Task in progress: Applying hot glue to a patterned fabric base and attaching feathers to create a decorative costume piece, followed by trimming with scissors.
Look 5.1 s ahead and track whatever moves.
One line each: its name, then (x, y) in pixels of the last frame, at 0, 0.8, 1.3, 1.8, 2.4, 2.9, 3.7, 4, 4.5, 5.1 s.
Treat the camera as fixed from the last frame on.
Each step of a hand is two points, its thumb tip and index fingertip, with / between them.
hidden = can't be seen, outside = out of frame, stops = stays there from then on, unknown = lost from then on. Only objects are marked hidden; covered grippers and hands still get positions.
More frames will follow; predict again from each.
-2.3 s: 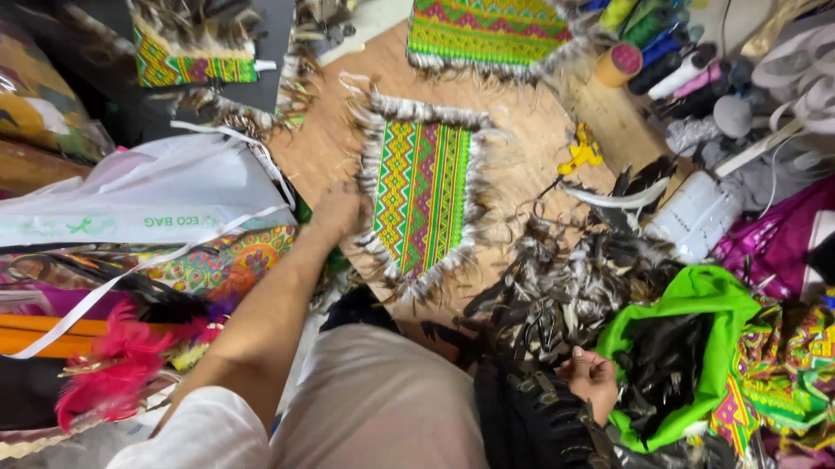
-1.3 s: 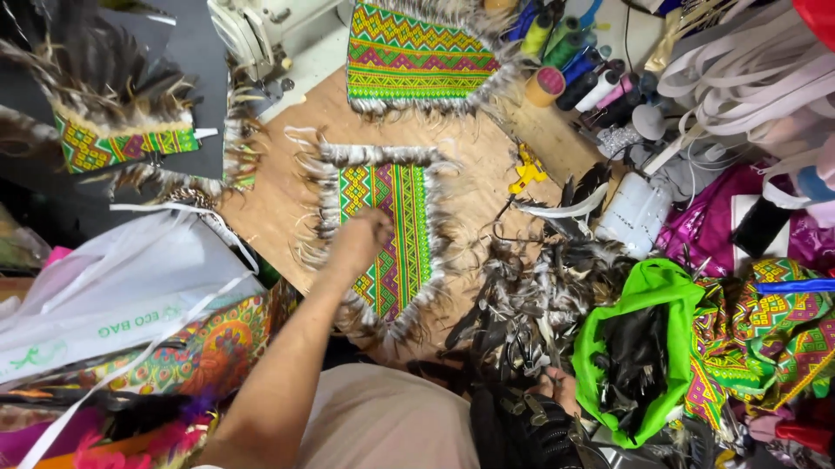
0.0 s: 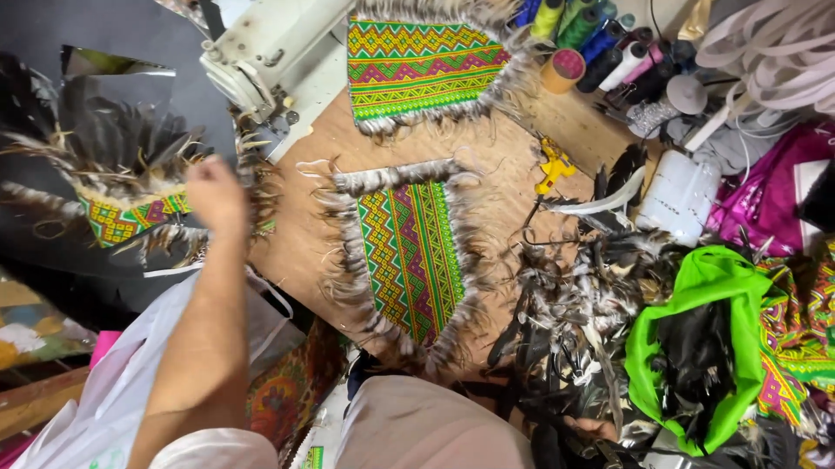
black-handled scissors: hidden hidden hidden hidden hidden hidden (657, 385) (662, 372) (658, 345) (673, 348)
left hand: (216, 165)/(222, 164) (430, 186)/(442, 178) (493, 312)/(504, 311) (411, 418)/(415, 411) (492, 344)/(494, 340) (467, 331)/(471, 325) (620, 287)/(615, 297) (676, 351)/(628, 332) (620, 335)/(610, 333) (624, 330)/(619, 342)
right hand: (574, 427)/(576, 424) (565, 422)/(569, 435) (554, 385)/(552, 394) (549, 383)/(547, 384) (593, 417)/(590, 409) (583, 365)/(589, 361) (683, 386)/(653, 378) (692, 376)/(666, 344) (661, 355)/(646, 345) (688, 367)/(657, 337)

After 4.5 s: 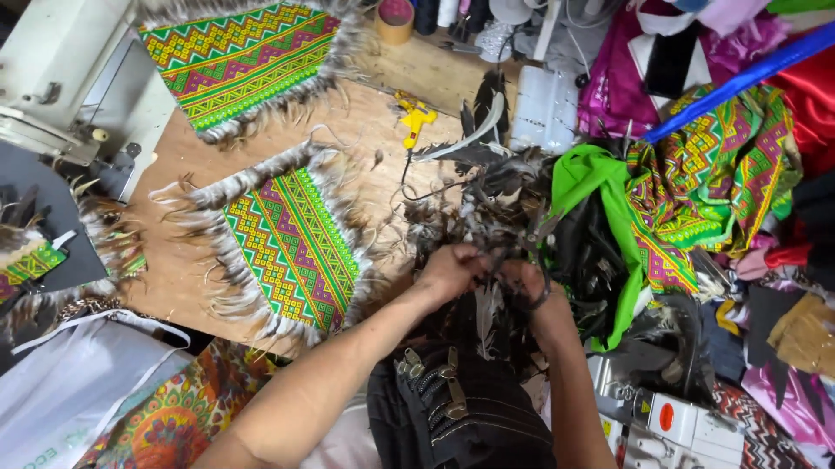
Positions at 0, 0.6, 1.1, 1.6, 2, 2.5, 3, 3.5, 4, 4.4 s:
feather-edged patterned panel with white elastic loops: (295, 248) (295, 248) (295, 248) (295, 248) (295, 248) (295, 248) (295, 248) (312, 250) (304, 250) (303, 254)
black-handled scissors: (524, 258) (521, 257) (552, 247) (537, 244) (551, 289) (469, 265) (461, 276) (455, 286) (454, 250) (462, 215)
left hand: (489, 260)/(485, 261) (487, 254)/(486, 268) (415, 267)/(419, 275) (361, 250)/(373, 245) (198, 228)/(175, 244) (440, 263)/(438, 212) (425, 251)/(438, 235) (215, 219)/(196, 231) (232, 195)/(219, 195) (229, 207)/(235, 193)
right hand: (525, 267)/(518, 262) (533, 270)/(510, 251) (550, 268)/(541, 233) (545, 279)/(517, 250) (540, 308)/(556, 275) (479, 301)/(487, 252) unknown

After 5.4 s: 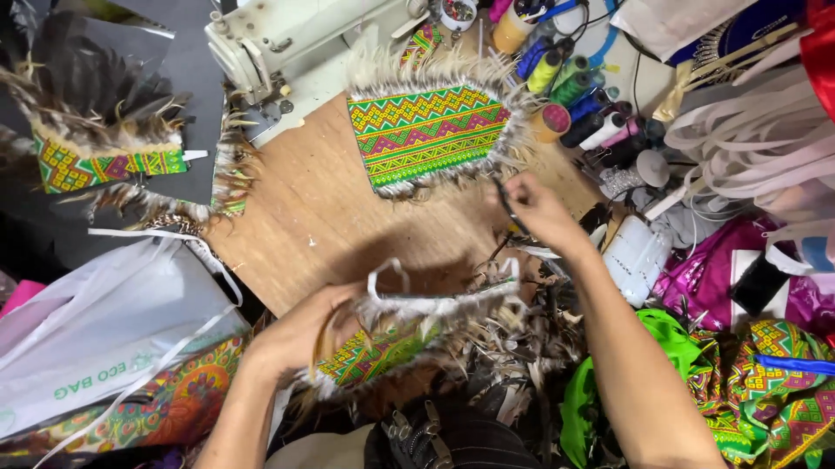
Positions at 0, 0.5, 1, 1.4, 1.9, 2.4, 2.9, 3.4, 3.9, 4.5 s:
feather-edged patterned panel with white elastic loops: (389, 341) (419, 331) (425, 331) (428, 337) (434, 344) (434, 347) (436, 344) (410, 272) (385, 277) (385, 274)
black-handled scissors: (502, 195) (636, 337) (645, 377) (640, 382) (644, 391) (640, 389) (657, 382) (619, 412) (577, 304) (563, 282)
left hand: (376, 323)/(387, 294) (377, 271)/(389, 256) (395, 264)/(409, 249) (398, 272)/(412, 260) (408, 277)/(422, 268) (411, 277)/(425, 271) (416, 278)/(429, 276) (376, 219)/(374, 206) (351, 216)/(331, 201) (345, 446)/(338, 447)
right hand: (502, 203)/(504, 190) (642, 377)/(661, 329) (663, 420)/(673, 375) (663, 425)/(670, 382) (664, 426)/(670, 390) (656, 424)/(661, 389) (656, 424)/(677, 378) (605, 412)/(620, 392) (555, 313)/(568, 311) (491, 321)/(500, 323)

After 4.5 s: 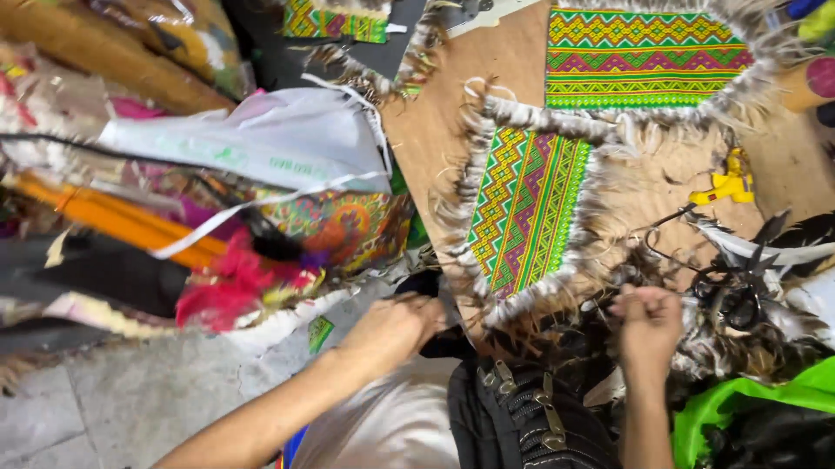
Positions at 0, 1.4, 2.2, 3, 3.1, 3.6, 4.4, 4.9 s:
feather-edged patterned panel with one bare edge: (639, 59) (639, 59) (639, 59) (639, 59) (639, 59) (639, 59) (623, 44) (670, 24)
beige braided trim strip: hidden (384, 112) (558, 230) (542, 32) (537, 22) (600, 61) (481, 84) (501, 59)
yellow hot glue gun: (725, 184) (725, 184) (725, 184) (756, 195) (799, 189) (676, 155) (668, 156) (671, 173)
left hand: (443, 325)/(436, 324) (381, 124)/(430, 101) (587, 241)/(588, 247) (553, 30)/(558, 33) (547, 21)/(555, 21) (602, 77)/(630, 62) (550, 49)/(537, 37) (623, 1)/(609, 8)
right hand: (627, 286)/(637, 293) (575, 320)/(569, 321) (611, 274)/(601, 280) (733, 195)/(729, 209) (759, 193)/(765, 202) (649, 162)/(659, 159) (654, 157)/(650, 167) (660, 176)/(661, 181)

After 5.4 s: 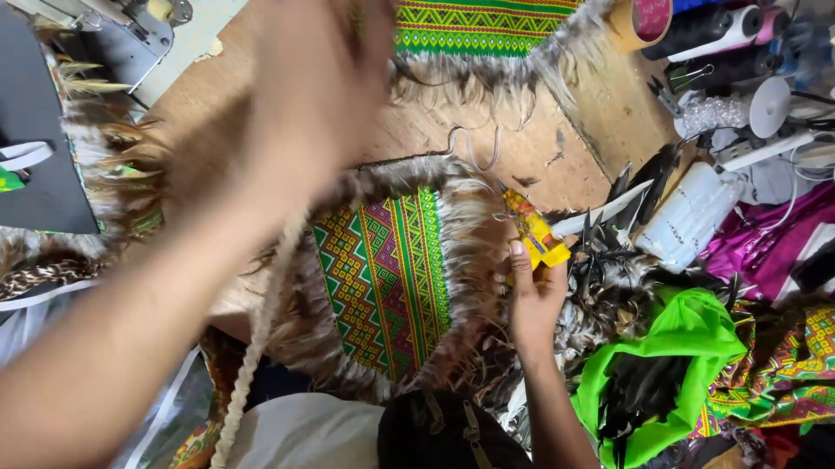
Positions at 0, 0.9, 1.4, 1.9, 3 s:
beige braided trim strip: (290, 234) (388, 281) (417, 294) (428, 309) (422, 293)
yellow hot glue gun: (535, 234) (566, 219) (522, 234) (520, 313) (584, 255)
left hand: outside/(378, 2) (465, 132)/(474, 100) (516, 273)/(507, 226) (507, 335)/(518, 289) (502, 308)/(538, 263)
right hand: (517, 247)/(525, 235) (562, 223)/(562, 222) (521, 285)/(519, 241) (510, 190)/(508, 177) (562, 267)/(552, 239)

